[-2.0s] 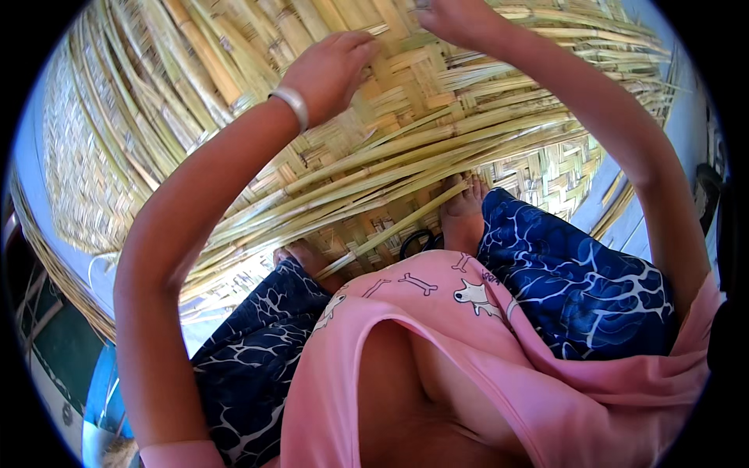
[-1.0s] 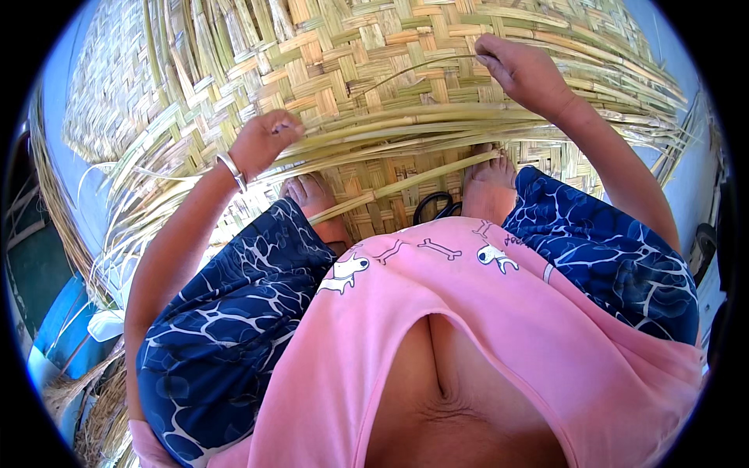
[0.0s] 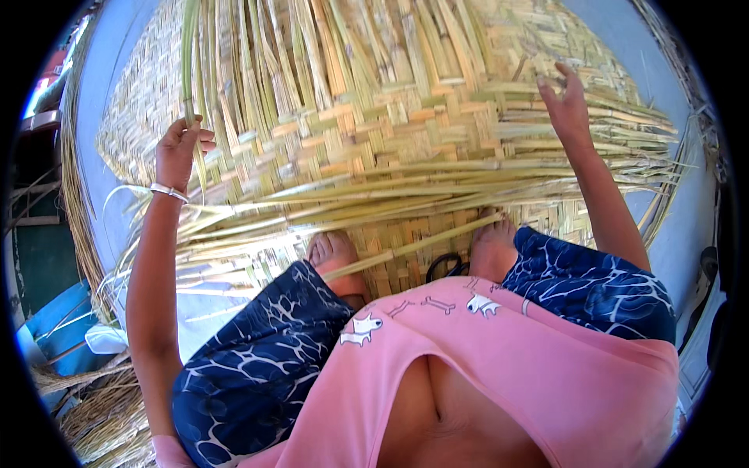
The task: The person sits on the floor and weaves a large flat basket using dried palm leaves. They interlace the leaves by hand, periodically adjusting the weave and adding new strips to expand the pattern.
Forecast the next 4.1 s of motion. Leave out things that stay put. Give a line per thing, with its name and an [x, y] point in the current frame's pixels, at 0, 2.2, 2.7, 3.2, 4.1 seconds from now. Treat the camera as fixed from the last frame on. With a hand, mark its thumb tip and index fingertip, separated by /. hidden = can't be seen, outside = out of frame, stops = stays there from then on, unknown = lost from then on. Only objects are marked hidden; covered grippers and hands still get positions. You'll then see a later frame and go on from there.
short yellow palm strip: [412, 247] [412, 247] [412, 247] [412, 247] [378, 206]
right hand: [537, 79]/[551, 64] [643, 148]/[638, 146] unknown

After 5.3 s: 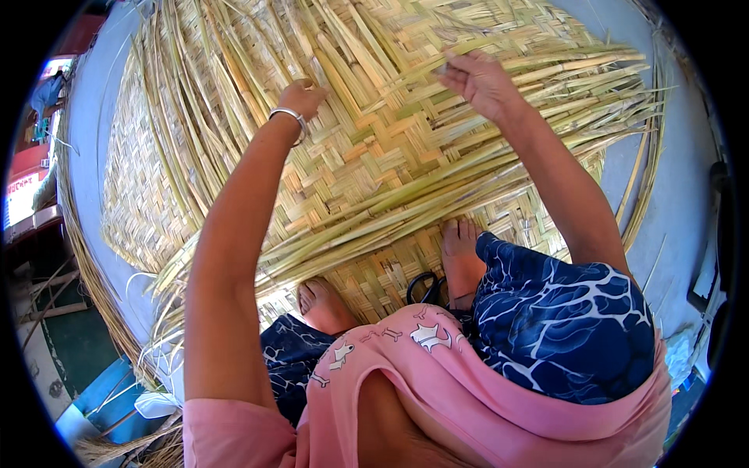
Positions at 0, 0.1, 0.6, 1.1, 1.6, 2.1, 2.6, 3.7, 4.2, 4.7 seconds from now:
short yellow palm strip: [468, 63] [445, 60] [438, 42] [426, 63] [443, 78] [475, 56] [311, 68] [357, 47] [362, 60] [362, 60]
left hand: [326, 86]/[307, 82] [330, 80]/[319, 85] [328, 64]/[329, 74] [324, 117]/[324, 118] [331, 130]/[327, 126] [388, 105]/[386, 87] [388, 95]/[375, 102] [381, 116]/[377, 112] [373, 108]/[370, 101] [379, 116]/[378, 114]
right hand: [452, 52]/[454, 55] [427, 55]/[429, 58] [414, 39]/[418, 46] [378, 77]/[382, 83] [384, 97]/[388, 105] [497, 35]/[483, 40] [351, 9]/[359, 12] [373, 61]/[373, 58] [432, 78]/[433, 77] [576, 43]/[573, 39]

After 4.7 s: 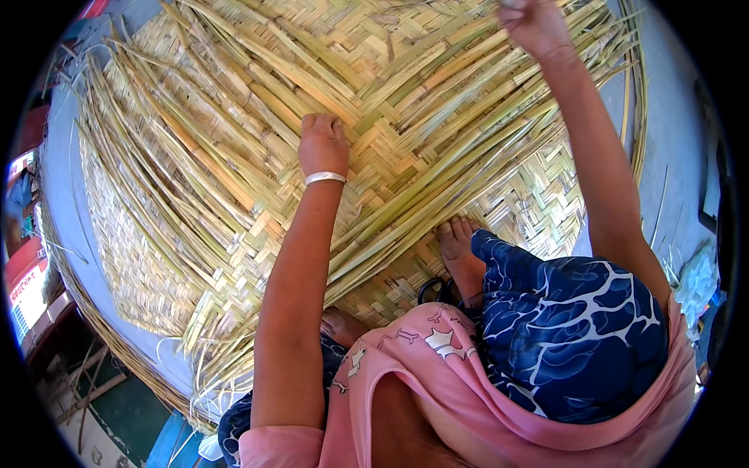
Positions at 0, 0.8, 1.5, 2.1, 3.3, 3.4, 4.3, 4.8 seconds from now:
long green palm strip: hidden [392, 207] [403, 133] [411, 113] [297, 244] stops
long wide pale palm strip: hidden hidden hidden hidden [347, 259] [344, 241] [370, 234] [365, 236]
left hand: [337, 123]/[335, 121] [357, 246]/[349, 234] [312, 248]/[308, 262] [129, 334]/[132, 348] [284, 293]/[284, 280] [273, 296]/[273, 283] [300, 277]/[295, 272] [270, 288]/[266, 298]
right hand: outside [425, 205]/[419, 202] [442, 110]/[435, 113] [475, 83]/[487, 84] [432, 200]/[424, 218] [428, 201]/[415, 214] [452, 193]/[442, 189] [439, 210]/[420, 222]

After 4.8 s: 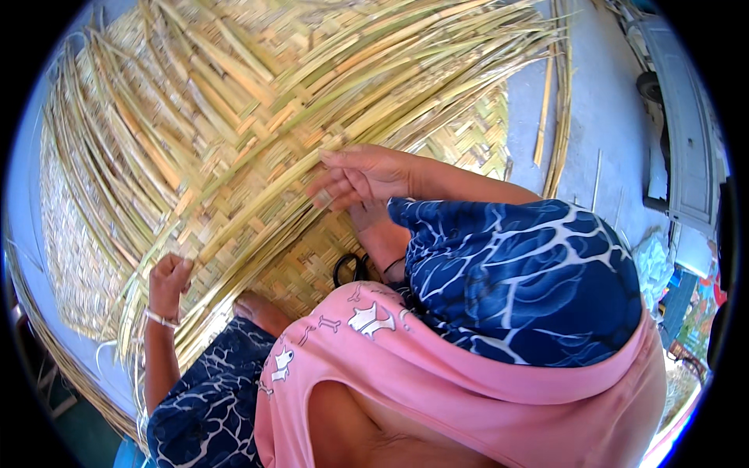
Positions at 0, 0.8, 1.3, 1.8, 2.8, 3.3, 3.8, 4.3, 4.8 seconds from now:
long wide pale palm strip: [269, 193] [194, 131] [79, 199] outside [182, 173] [232, 149] [272, 204] [117, 137] [101, 115]
bunch of palm strip ends in the weave: hidden hidden hidden hidden hidden [206, 94] [206, 94] [206, 94] [188, 75]
left hand: [189, 260]/[186, 273] [88, 309]/[87, 310] unknown
right hand: [328, 153]/[315, 172] outside outside outside [445, 39]/[433, 40] [302, 89]/[279, 85] outside [243, 30]/[258, 8] outside/[213, 8]

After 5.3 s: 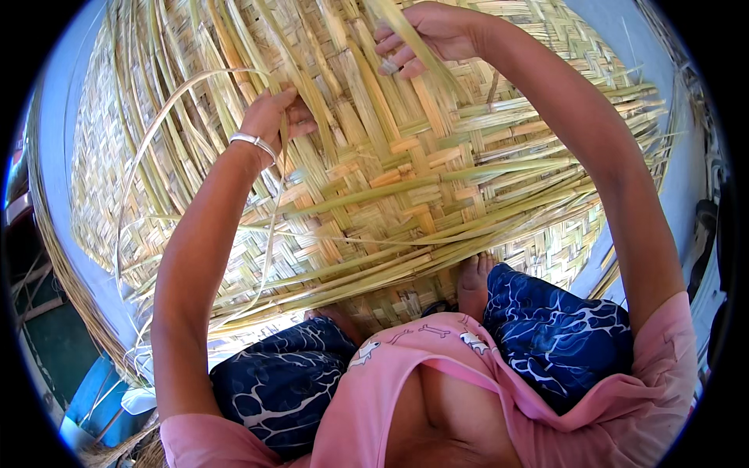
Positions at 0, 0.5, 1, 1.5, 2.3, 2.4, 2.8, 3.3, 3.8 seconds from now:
long wide pale palm strip: [240, 70] [242, 77] [249, 80] [237, 66] [250, 57] [250, 58] [264, 54] [269, 59] [345, 80]
bunch of palm strip ends in the weave: [363, 76] [368, 80] [374, 89] [363, 74] [365, 62] [366, 64] [363, 65] [361, 66] [374, 65]
left hand: [293, 90]/[300, 89] [313, 108]/[315, 98] [321, 124]/[314, 101] [282, 79]/[297, 83] [346, 75]/[342, 68] [343, 76]/[342, 66] [350, 116]/[362, 105] [359, 122]/[364, 113] [302, 120]/[304, 131]
right hand: [378, 29]/[370, 49] [367, 42]/[366, 52] [363, 40]/[349, 52] outside/[344, 14] [345, 33]/[335, 49] [343, 23]/[333, 44] [323, 18]/[312, 33] [316, 39]/[309, 49] [457, 18]/[456, 23]

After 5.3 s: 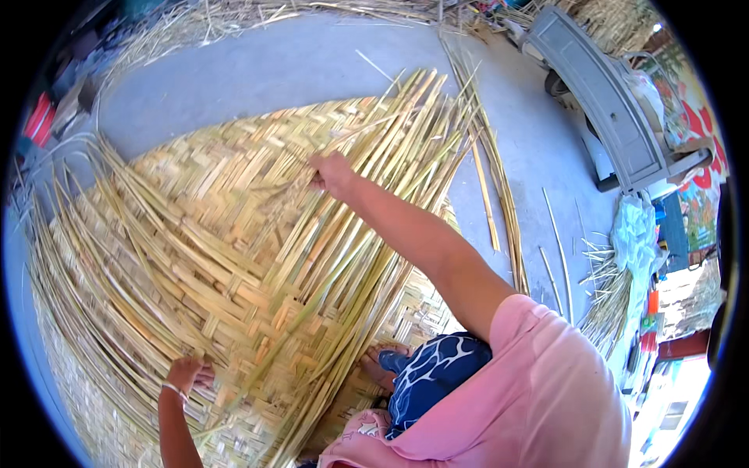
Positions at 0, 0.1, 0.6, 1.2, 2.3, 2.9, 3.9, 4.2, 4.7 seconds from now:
long green palm strip: [298, 318] [298, 318] [298, 318] [298, 318] [298, 318] [298, 318] [298, 318] [298, 318] [354, 381]
long wide pale palm strip: [243, 281] [256, 252] [246, 257] [244, 258] [251, 284] [254, 286] [242, 313] stops
left hand: [204, 355]/[209, 361] [202, 343]/[209, 353] [204, 335]/[209, 345] [207, 328]/[210, 335] [250, 332]/[235, 307] [253, 333]/[241, 304] [217, 316]/[213, 317] [215, 318]/[201, 316] [320, 430]/[309, 421]
right hand: [310, 155]/[312, 156] [307, 151]/[308, 155] [325, 123]/[323, 130] [323, 153]/[321, 143] [260, 252]/[270, 229] [267, 272]/[265, 236] [282, 271]/[258, 276] [279, 289]/[256, 302] [287, 286]/[262, 294]

